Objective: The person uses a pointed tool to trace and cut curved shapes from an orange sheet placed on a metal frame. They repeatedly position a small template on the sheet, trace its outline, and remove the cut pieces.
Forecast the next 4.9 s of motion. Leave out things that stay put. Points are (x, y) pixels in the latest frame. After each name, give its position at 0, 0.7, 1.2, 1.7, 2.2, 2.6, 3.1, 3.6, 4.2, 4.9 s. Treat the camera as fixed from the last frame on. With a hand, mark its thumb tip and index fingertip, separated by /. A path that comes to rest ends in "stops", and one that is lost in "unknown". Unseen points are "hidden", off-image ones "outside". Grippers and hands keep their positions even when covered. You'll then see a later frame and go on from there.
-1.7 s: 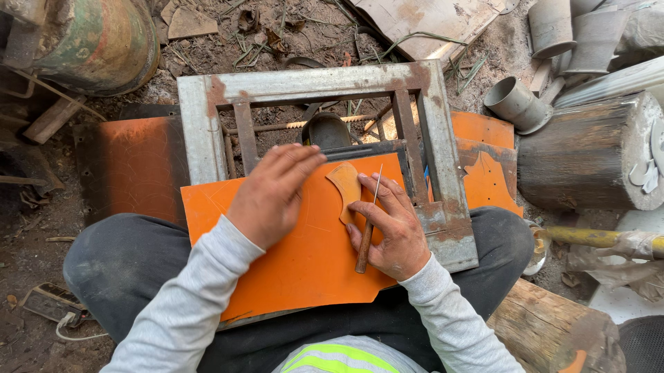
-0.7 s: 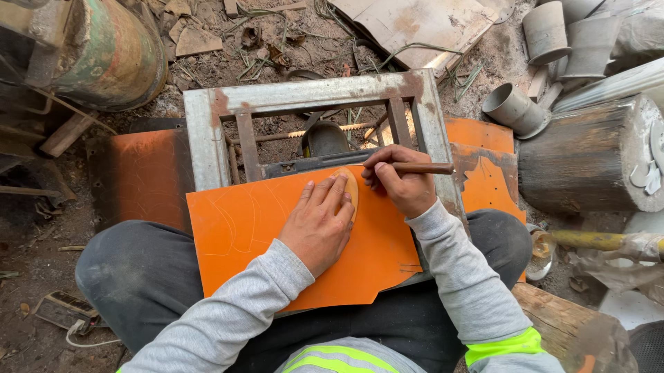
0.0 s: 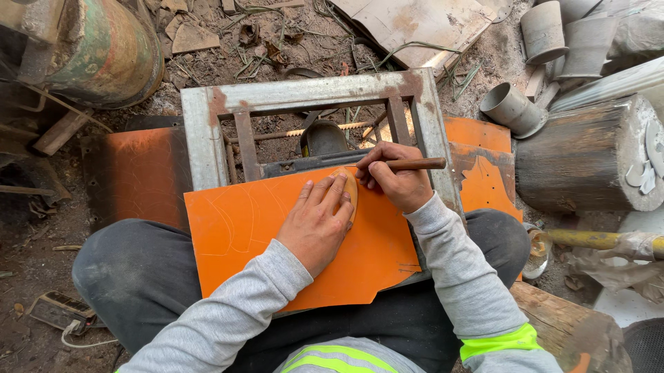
small curved orange template: (350, 196) (350, 195) (350, 194) (348, 196) (350, 197) (349, 195) (350, 194) (349, 194) (343, 191) (336, 188)
wooden-handled scribe: (399, 165) (400, 168) (401, 198) (390, 264) (391, 274) (379, 267) (383, 264) (395, 253) (371, 134) (356, 134)
right hand: (373, 164)/(362, 167) (373, 166)/(363, 169) (380, 186)/(369, 188) (373, 244)/(363, 241) (370, 257)/(360, 251) (358, 245)/(349, 239) (366, 243)/(357, 240) (379, 240)/(368, 245) (351, 155)/(347, 157) (335, 155)/(335, 157)

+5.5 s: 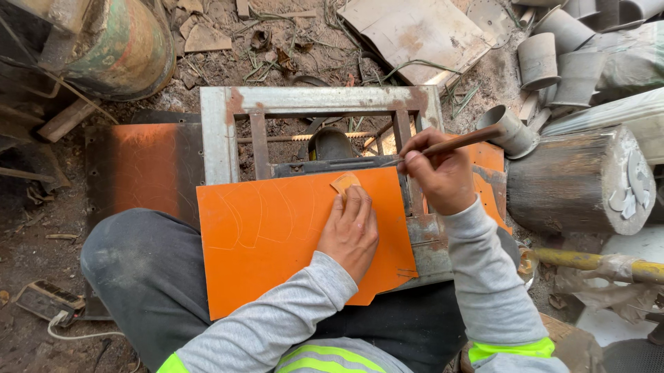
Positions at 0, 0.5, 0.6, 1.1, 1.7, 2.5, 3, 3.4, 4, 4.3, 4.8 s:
small curved orange template: (349, 191) (345, 195) (345, 195) (345, 198) (346, 189) (372, 303) (393, 192) (386, 193) (382, 195) stops
wooden-handled scribe: (444, 147) (362, 171) (362, 170) (354, 165) (426, 172) (469, 221) (419, 215) (411, 210) (406, 210) stops
left hand: (364, 224)/(356, 199) (376, 228)/(370, 205) (377, 229)/(371, 206) (377, 232)/(372, 207) (362, 220)/(358, 205) (346, 319)/(360, 303) (382, 181)/(393, 167) (355, 175)/(366, 166) (352, 177)/(370, 166) (349, 176)/(370, 166) (346, 176)/(369, 166)
right hand: (410, 155)/(406, 154) (351, 185)/(357, 184) (350, 185)/(360, 184) (341, 184)/(351, 182) (403, 174)/(397, 169) (462, 218)/(453, 209) (396, 220)/(404, 203) (386, 222)/(395, 202) (378, 225)/(386, 206) stops

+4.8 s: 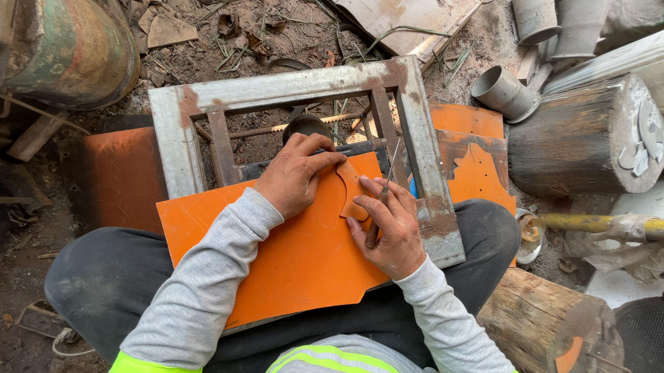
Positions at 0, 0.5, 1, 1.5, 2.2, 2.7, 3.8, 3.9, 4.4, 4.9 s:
wooden-handled scribe: (380, 203) (382, 201) (382, 201) (382, 199) (383, 198) (439, 205) (398, 181) (399, 183) (401, 250) (393, 274)
left hand: (316, 171)/(340, 158) (315, 171)/(340, 157) (315, 171)/(338, 158) (317, 172)/(340, 157) (341, 216)/(348, 191) (346, 213)/(350, 186) stops
right hand: (352, 221)/(357, 200) (351, 221)/(357, 199) (350, 221)/(358, 200) (350, 222)/(357, 198) (354, 223)/(359, 194) (415, 188)/(415, 166) (381, 172)/(370, 173) (383, 174)/(371, 176) (388, 233)/(378, 230) (380, 260)/(369, 262)

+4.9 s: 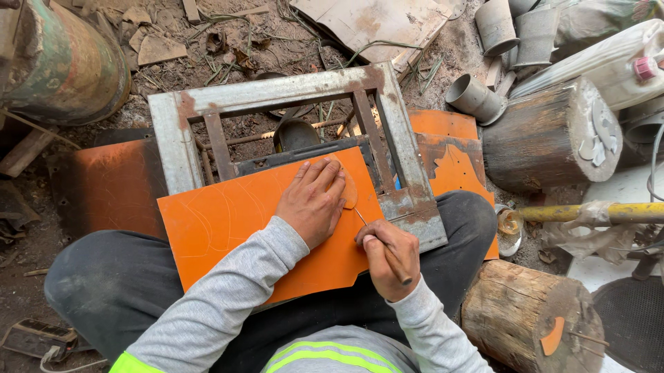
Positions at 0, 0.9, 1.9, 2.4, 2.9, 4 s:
small curved orange template: (348, 185) (347, 184) (334, 168) (335, 179) (337, 184) (337, 176)
wooden-handled scribe: (385, 250) (384, 223) (423, 198) (361, 148) (345, 150) (355, 123)
left hand: (340, 202)/(339, 172) (336, 193)/(340, 173) (342, 198)/(338, 181) (360, 206)/(357, 180) (367, 212)/(362, 190) (365, 205)/(357, 191)
right hand: (372, 238)/(363, 241) (366, 212)/(359, 212) (401, 195)/(393, 187) (342, 158)/(345, 164) (326, 164)/(334, 173) (328, 136)/(328, 138)

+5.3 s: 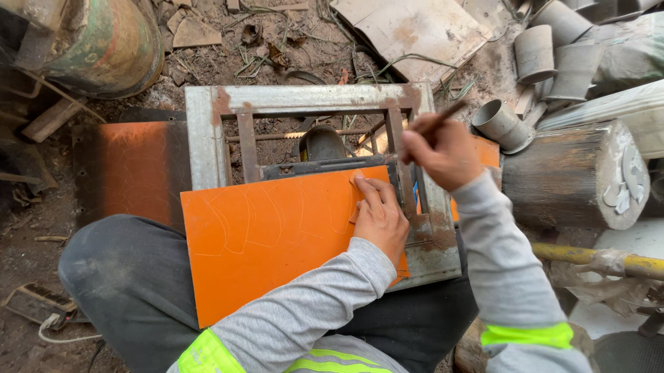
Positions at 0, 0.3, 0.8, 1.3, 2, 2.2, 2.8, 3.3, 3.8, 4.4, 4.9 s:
large orange sheet with scribed outlines: (292, 242) (292, 242) (292, 242) (292, 242) (306, 244) (342, 229) (389, 181) (381, 182) stops
small curved orange template: (359, 197) (363, 184) (385, 254) (391, 195) (423, 178) (444, 177) (325, 232) stops
wooden-handled scribe: (428, 128) (489, 181) (501, 237) (419, 232) (451, 205) (480, 210) (354, 225) (342, 246) (343, 252) stops
left hand: (383, 215)/(375, 201) (375, 217)/(371, 208) (358, 278)/(366, 259) (383, 159)/(386, 156) (240, 320)/(203, 265) (276, 308)/(245, 259) (309, 261)/(297, 200) (291, 212)/(301, 192) (292, 215)/(300, 198) stops
right hand: (406, 133)/(404, 139) (465, 177)/(461, 179) (485, 219)/(474, 214) (394, 226)/(405, 209) (431, 190)/(437, 179) (450, 194)/(459, 187) (341, 226)/(341, 221) (311, 255)/(326, 228) (315, 262)/(325, 239) (331, 263)/(329, 246) (330, 263)/(326, 246)

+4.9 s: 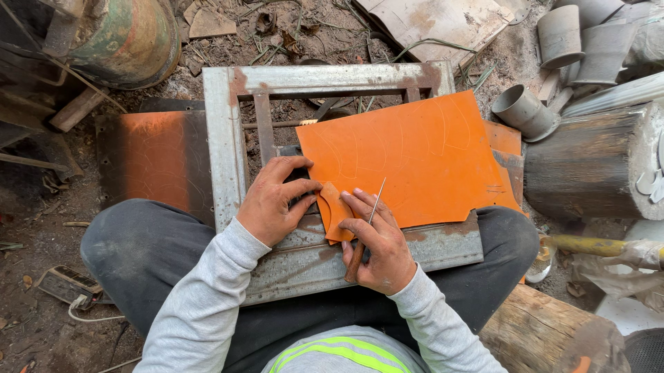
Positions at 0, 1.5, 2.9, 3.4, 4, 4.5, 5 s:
wooden-handled scribe: (364, 234) (371, 235) (380, 227) (375, 228) stops
right hand: (347, 244)/(343, 226) (352, 242)/(349, 227) (364, 237)/(355, 220) (352, 241)/(353, 223) stops

